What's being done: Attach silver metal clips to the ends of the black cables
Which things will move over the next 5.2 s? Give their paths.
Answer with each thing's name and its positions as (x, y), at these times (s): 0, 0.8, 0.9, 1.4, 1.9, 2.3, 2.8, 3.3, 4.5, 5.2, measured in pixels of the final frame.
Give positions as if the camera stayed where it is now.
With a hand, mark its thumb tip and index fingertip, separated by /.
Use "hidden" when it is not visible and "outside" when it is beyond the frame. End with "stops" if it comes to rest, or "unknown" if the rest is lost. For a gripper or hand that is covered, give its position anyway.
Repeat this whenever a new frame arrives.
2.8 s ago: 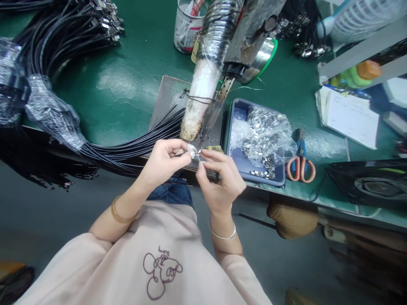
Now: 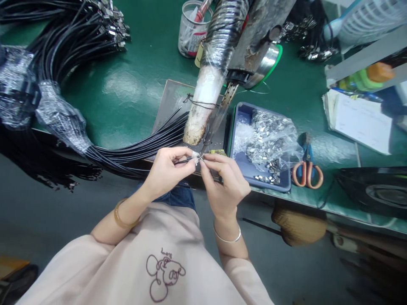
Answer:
black cable: (182, 162) (182, 168) (184, 172) (181, 188) (179, 171) (177, 169) (186, 173) (187, 174) (182, 160) (182, 158)
small silver metal clip: (200, 158) (201, 163) (205, 170) (204, 195) (197, 177) (198, 167) (202, 168) (201, 170) (201, 160) (201, 158)
thin silver solder wire: hidden hidden hidden (244, 110) (244, 109) (244, 126) (222, 141) hidden hidden (217, 140)
left hand: (199, 163)/(199, 165) (197, 168)/(200, 169) (198, 173)/(201, 172) (195, 194)/(206, 197) (206, 181)/(190, 182) (193, 172)/(187, 180) (191, 170)/(191, 181) (191, 171)/(191, 183) (197, 162)/(199, 166) (197, 158)/(198, 162)
right hand: (203, 161)/(201, 166) (206, 168)/(204, 174) (223, 176)/(219, 179) (238, 152)/(238, 156) (237, 159)/(240, 164) (249, 169)/(253, 174) (208, 166)/(200, 174) (204, 167)/(200, 179) (205, 169)/(204, 173) (204, 166)/(203, 171)

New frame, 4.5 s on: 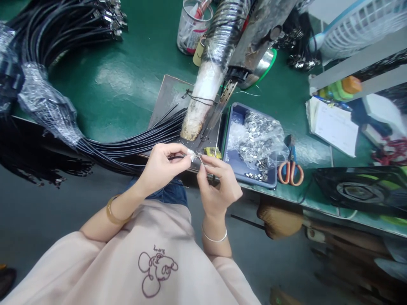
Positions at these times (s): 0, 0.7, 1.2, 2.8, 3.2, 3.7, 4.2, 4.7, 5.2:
black cable: (178, 156) (178, 154) (179, 163) (174, 188) hidden hidden hidden hidden hidden
black cable: hidden hidden hidden hidden (175, 137) (182, 143) (184, 144) (174, 169) (175, 172)
small silver metal clip: (197, 156) (197, 154) (198, 164) (187, 190) hidden hidden hidden hidden hidden
small silver metal clip: hidden hidden hidden hidden hidden (250, 162) (258, 165) (208, 164) (197, 164)
thin silver solder wire: hidden (213, 137) (216, 140) (275, 164) hidden hidden hidden (213, 142) (205, 146)
left hand: (193, 158)/(195, 162) (193, 154)/(194, 158) (192, 164)/(194, 168) (181, 190)/(182, 198) (175, 141)/(180, 142) (177, 144)/(179, 151) (184, 148)/(182, 154) (189, 168)/(189, 173) (191, 172)/(189, 175)
right hand: (201, 164)/(199, 168) (199, 162)/(199, 167) (202, 167)/(201, 171) (302, 194)/(290, 191) (251, 159)/(253, 165) (251, 161)/(254, 166) (256, 166)/(258, 170) (211, 170)/(212, 172) (207, 166)/(204, 170)

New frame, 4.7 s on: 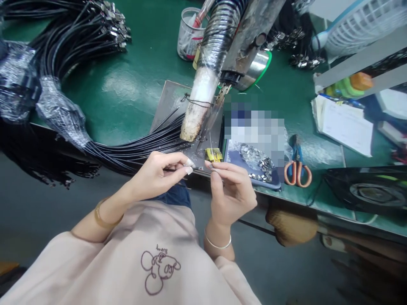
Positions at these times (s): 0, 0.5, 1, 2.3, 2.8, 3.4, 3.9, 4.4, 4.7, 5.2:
black cable: (174, 169) (175, 172) (177, 167) (176, 158) (179, 154) (178, 156) (178, 156) (179, 155) (179, 161) (179, 149)
small silver metal clip: (207, 164) (197, 164) (194, 163) (195, 157) (196, 152) (195, 152) (196, 153) (196, 153) (198, 159) (190, 148)
thin silver solder wire: (211, 142) (204, 147) hidden hidden hidden hidden hidden hidden (210, 142) (227, 133)
left hand: (188, 168)/(189, 173) (190, 172)/(189, 175) (190, 167)/(192, 171) (192, 160)/(193, 165) (193, 156)/(194, 159) (192, 156)/(192, 161) (192, 157)/(194, 160) (191, 156)/(194, 160) (191, 163)/(195, 166) (180, 154)/(181, 154)
right hand: (210, 170)/(210, 171) (206, 166)/(204, 170) (196, 167)/(193, 167) (198, 164)/(197, 166) (198, 159)/(197, 162) (198, 161)/(196, 167) (198, 160)/(197, 164) (197, 161)/(196, 165) (204, 167)/(202, 170) (212, 158)/(221, 165)

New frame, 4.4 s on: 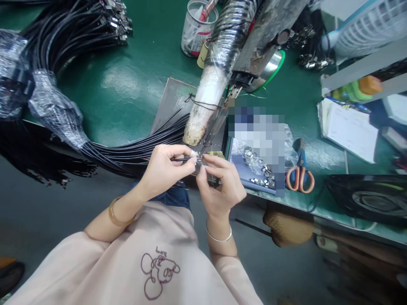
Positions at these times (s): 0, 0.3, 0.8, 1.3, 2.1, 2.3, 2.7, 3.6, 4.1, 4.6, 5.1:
black cable: (181, 159) (181, 165) (181, 151) (179, 131) (174, 121) (171, 115) (159, 110) (178, 162) stops
small silver metal clip: (200, 158) (201, 164) (193, 150) (190, 135) (184, 106) (177, 102) (160, 94) (199, 161) (201, 157) stops
small yellow plastic tool: (216, 155) (216, 155) (217, 160) (210, 161) (206, 161) (211, 158) (213, 160) (218, 158) stops
thin silver solder wire: hidden (215, 147) (232, 136) hidden hidden hidden hidden hidden (222, 141) hidden hidden
left hand: (194, 161)/(197, 164) (193, 167)/(197, 170) (182, 157)/(183, 157) (177, 131)/(183, 133) (177, 125)/(178, 130) (176, 122)/(175, 128) (171, 115)/(168, 118) (191, 167)/(195, 168) (193, 163)/(197, 165) (193, 162)/(198, 162) (194, 162)/(200, 163)
right hand: (201, 166)/(199, 171) (207, 172)/(205, 176) (216, 163)/(224, 170) (207, 162)/(219, 176) (202, 166)/(208, 175) (206, 164)/(214, 177) (206, 164)/(222, 183) (221, 173)/(222, 176) (206, 165)/(205, 170) stops

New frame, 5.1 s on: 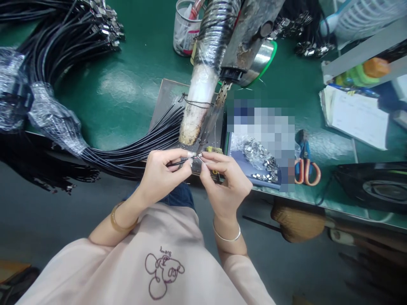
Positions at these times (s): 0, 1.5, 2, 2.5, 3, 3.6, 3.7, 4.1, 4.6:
black cable: (178, 163) (177, 173) (177, 175) (188, 179) (175, 170) (179, 169) (178, 170) (179, 170) (177, 168)
small silver metal clip: (199, 156) (199, 170) (198, 168) (196, 180) (195, 174) (197, 164) stops
left hand: (191, 161)/(197, 162) (190, 170)/(187, 184) (188, 172)/(195, 179) (194, 177)/(198, 179) (192, 177)/(188, 181) (192, 169)/(189, 171) (191, 170)/(188, 171) (190, 171)/(188, 172) (192, 168)/(194, 168)
right hand: (202, 164)/(202, 170) (202, 168)/(205, 174) (197, 173)/(196, 177) (243, 158)/(241, 163) (244, 154)/(244, 158) (206, 167)/(200, 172) (203, 165)/(198, 172) (201, 165)/(197, 174) (219, 167)/(220, 171)

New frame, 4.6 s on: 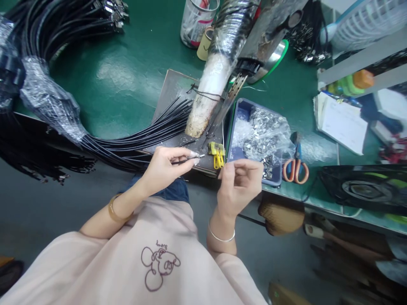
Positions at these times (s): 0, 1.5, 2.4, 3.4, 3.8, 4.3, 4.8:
black cable: (181, 160) (179, 160) (176, 196) hidden hidden hidden hidden
small silver metal clip: (200, 156) (198, 157) (197, 206) hidden hidden hidden hidden
small silver metal clip: hidden hidden (261, 160) (203, 159) (202, 162) (203, 166) (206, 157)
left hand: (197, 161)/(198, 162) (197, 155)/(194, 161) (193, 206)/(187, 215) (200, 166)/(198, 168) (198, 167)/(200, 170) (198, 166)/(195, 176) (198, 166)/(193, 168)
right hand: (223, 160)/(224, 165) (230, 177)/(231, 182) (260, 160)/(263, 163) (206, 163)/(204, 166) (203, 165)/(201, 166) (204, 167)/(203, 172) (212, 167)/(211, 168)

